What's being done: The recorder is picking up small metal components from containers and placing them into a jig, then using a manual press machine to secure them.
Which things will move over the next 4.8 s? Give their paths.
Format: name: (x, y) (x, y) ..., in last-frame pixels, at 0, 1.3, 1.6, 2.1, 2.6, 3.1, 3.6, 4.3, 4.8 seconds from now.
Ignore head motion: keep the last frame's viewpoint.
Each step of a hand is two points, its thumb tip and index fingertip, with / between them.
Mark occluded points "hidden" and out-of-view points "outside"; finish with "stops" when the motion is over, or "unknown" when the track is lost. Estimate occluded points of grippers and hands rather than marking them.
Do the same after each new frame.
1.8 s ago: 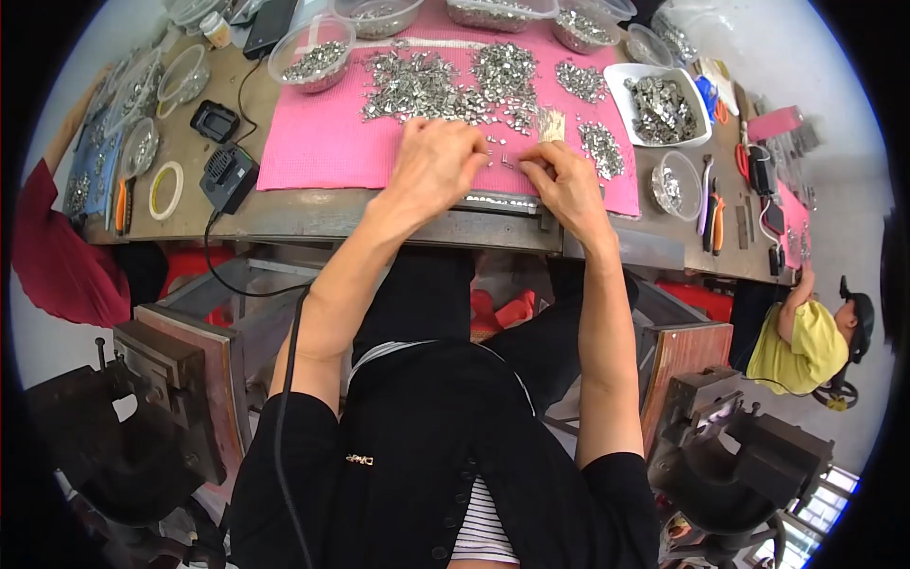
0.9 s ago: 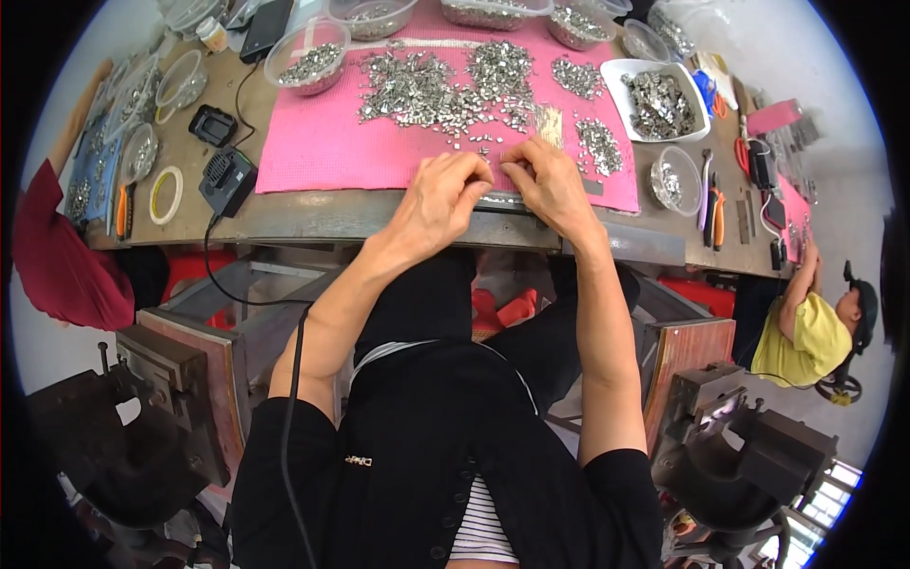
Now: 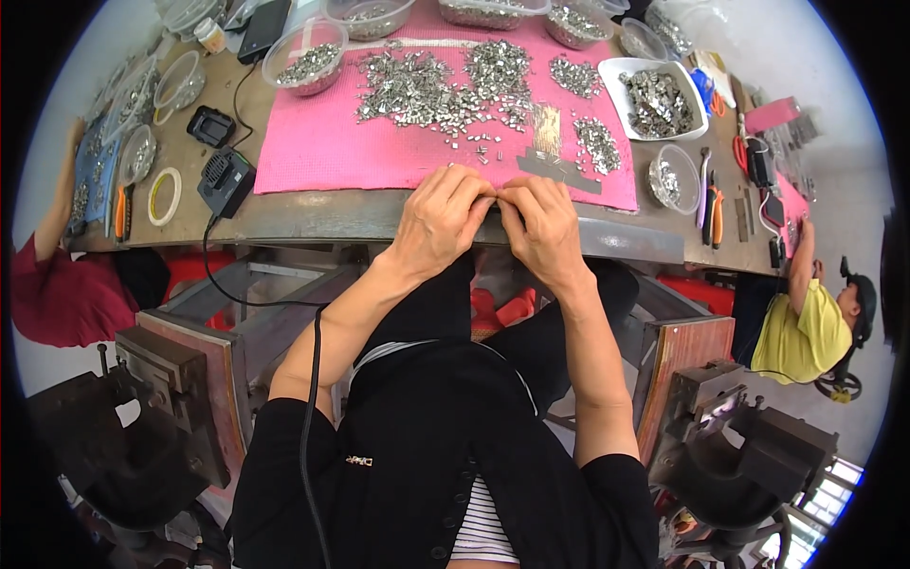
long steel jig: (495, 203) (495, 203) (494, 203) (483, 201) (483, 202) (481, 196) (682, 322) (711, 403) (711, 403)
left hand: (483, 200)/(483, 190) (483, 201)/(487, 189) (482, 207)/(489, 184) (482, 206)/(485, 174) (482, 205)/(485, 177) (434, 205)/(419, 171) (642, 269)/(659, 250) (721, 388)/(730, 383) (673, 426)/(716, 385)
right hand: (505, 201)/(506, 194) (502, 157)/(503, 149) (510, 166)/(511, 158) (509, 198)/(514, 191) (507, 201)/(510, 192) (532, 225)/(544, 184) (662, 361)/(692, 352) (680, 403)/(687, 419) outside

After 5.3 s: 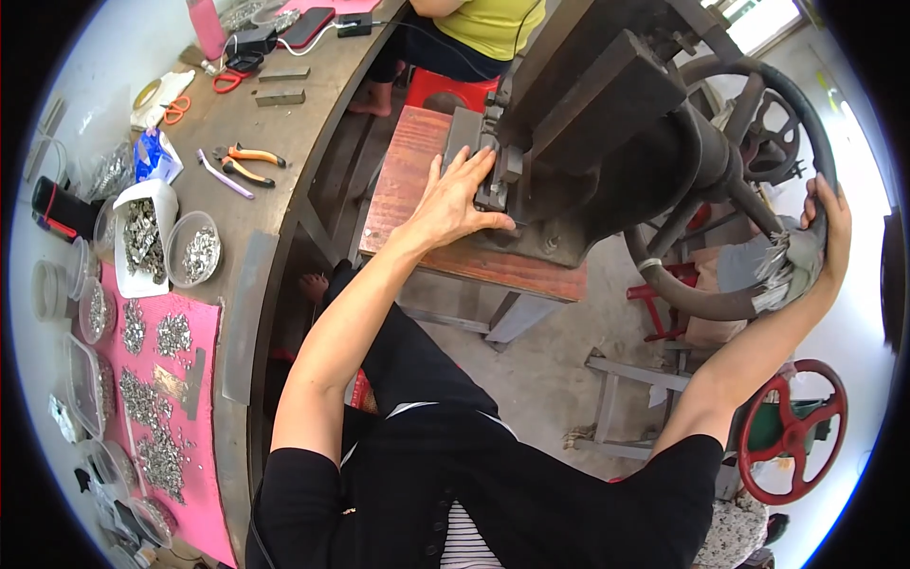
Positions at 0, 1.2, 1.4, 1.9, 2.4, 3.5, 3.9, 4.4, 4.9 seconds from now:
long steel jig: (493, 174) (489, 170) (485, 169) (487, 175) (472, 204) (214, 435) (215, 442) (214, 451) (209, 455)
left hand: (508, 228)/(489, 151) (475, 177)/(466, 136) (478, 126)/(487, 89) (480, 155)/(493, 110) (467, 217)/(460, 194) (222, 437)/(208, 432) (231, 444)/(209, 444) (237, 507)/(233, 491) (233, 446)/(205, 448)
right hand: (818, 176)/(812, 186) (802, 212)/(812, 203) (822, 155)/(840, 139) (813, 144)/(820, 129) (743, 190)/(744, 171) (244, 404)/(204, 394) (238, 401)/(203, 386) (236, 402)/(208, 388) (219, 398)/(210, 401)

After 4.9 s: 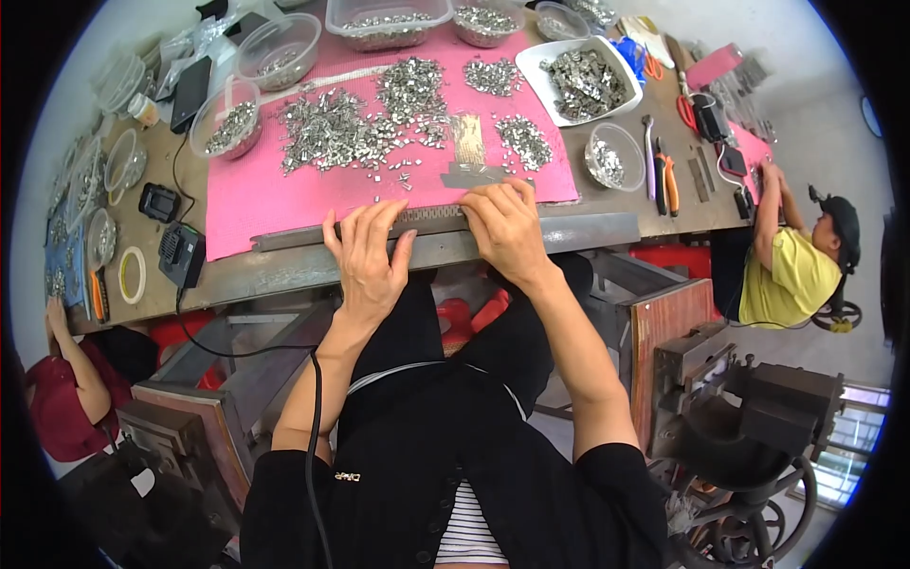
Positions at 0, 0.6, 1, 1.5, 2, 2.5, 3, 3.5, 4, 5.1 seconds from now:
long steel jig: (427, 219) (435, 220) (401, 227) (401, 227) (401, 227) (401, 227) (437, 221) (436, 223) (441, 220) (411, 219)
left hand: (409, 233)/(400, 199) (430, 223)/(424, 196) (507, 169)/(500, 161) (490, 163)/(491, 159) (495, 167)/(492, 163) (431, 209)/(430, 205) (438, 214)/(436, 205) (424, 207)/(426, 199) (425, 207)/(426, 198) (390, 202)/(392, 187)
right hand: (469, 207)/(467, 198) (563, 142)/(566, 132) (528, 177)/(534, 174) (538, 183)/(540, 174) (536, 187)/(541, 182) (539, 184)/(542, 180) (473, 210)/(475, 201) (479, 203)/(477, 196) (521, 174)/(523, 172) (454, 210)/(454, 198)

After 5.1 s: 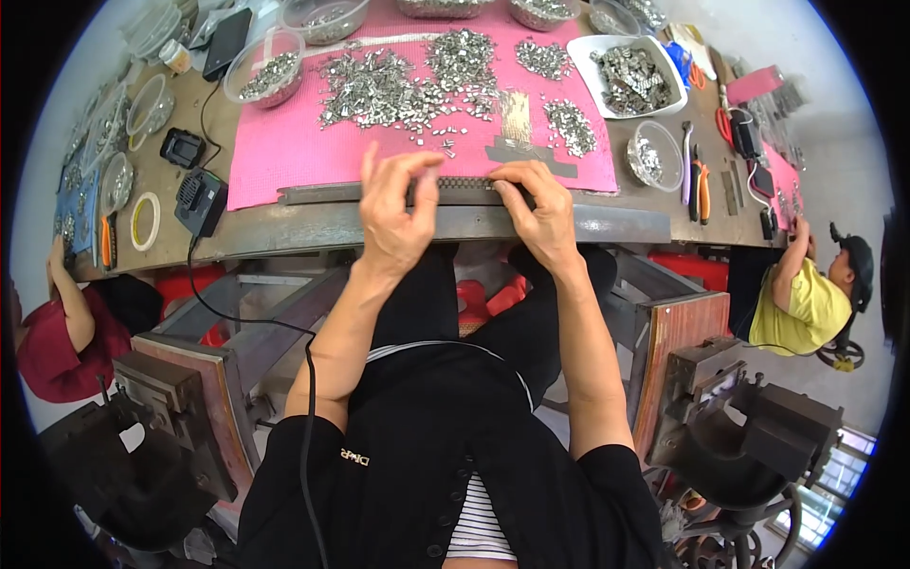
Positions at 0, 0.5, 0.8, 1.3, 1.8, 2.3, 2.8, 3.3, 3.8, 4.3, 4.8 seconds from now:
long steel jig: (452, 189) (426, 192) stops
left hand: (433, 170)/(437, 155) (413, 161)/(418, 128) (383, 169)/(383, 135) (388, 158)/(389, 130) (366, 169)/(372, 150) (387, 146)/(383, 139) (383, 150)/(375, 147) (423, 182)/(418, 174) (418, 179)/(416, 171) (396, 149)/(391, 144) (405, 152)/(394, 149)
right hand: (496, 187)/(497, 175) (492, 181)/(494, 170) (476, 156)/(471, 147) (430, 134)/(420, 120) (444, 149)/(435, 142) (429, 141)/(435, 138) (426, 138)/(429, 133) (455, 159)/(457, 154) (460, 193)/(457, 185) (416, 137)/(418, 133) (445, 152)/(447, 147)

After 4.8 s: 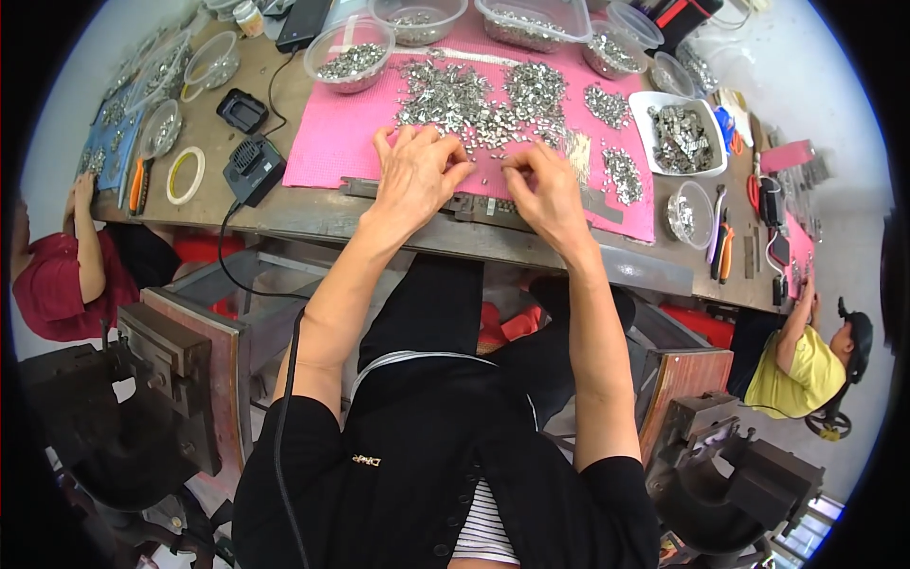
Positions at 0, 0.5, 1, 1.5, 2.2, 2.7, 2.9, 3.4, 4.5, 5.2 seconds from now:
left hand: (468, 166)/(458, 161) (458, 162)/(452, 161) (462, 167)/(458, 163) (479, 175)/(475, 171) (470, 174)/(474, 166) (444, 160)/(444, 154) (441, 159)/(440, 152) (446, 163)/(440, 160) (447, 161)/(444, 158) (516, 215)/(518, 207)
right hand: (506, 174)/(508, 169) (522, 217)/(522, 209) (484, 168)/(485, 162) (510, 174)/(512, 172) (530, 214)/(531, 206) (480, 162)/(473, 154) (486, 166)/(481, 158) (495, 161)/(490, 153) (501, 160)/(505, 157) (542, 218)/(546, 211)

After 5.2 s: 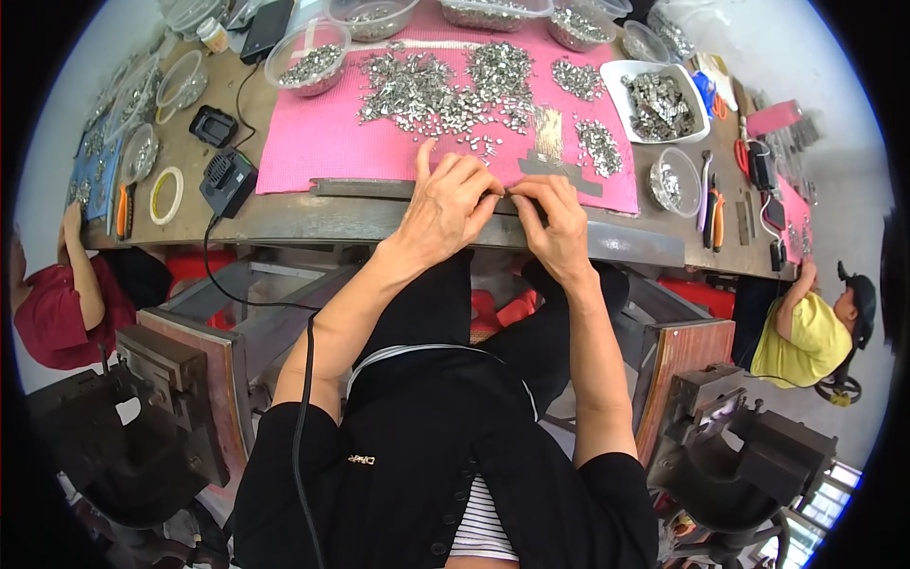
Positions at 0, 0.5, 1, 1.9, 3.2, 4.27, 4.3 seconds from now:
right hand: (517, 198)/(520, 190) (529, 194)/(529, 188) (531, 196)/(532, 188) (661, 180)/(661, 179) (573, 184)/(582, 180) (535, 197)/(539, 190) (534, 198)/(539, 191)

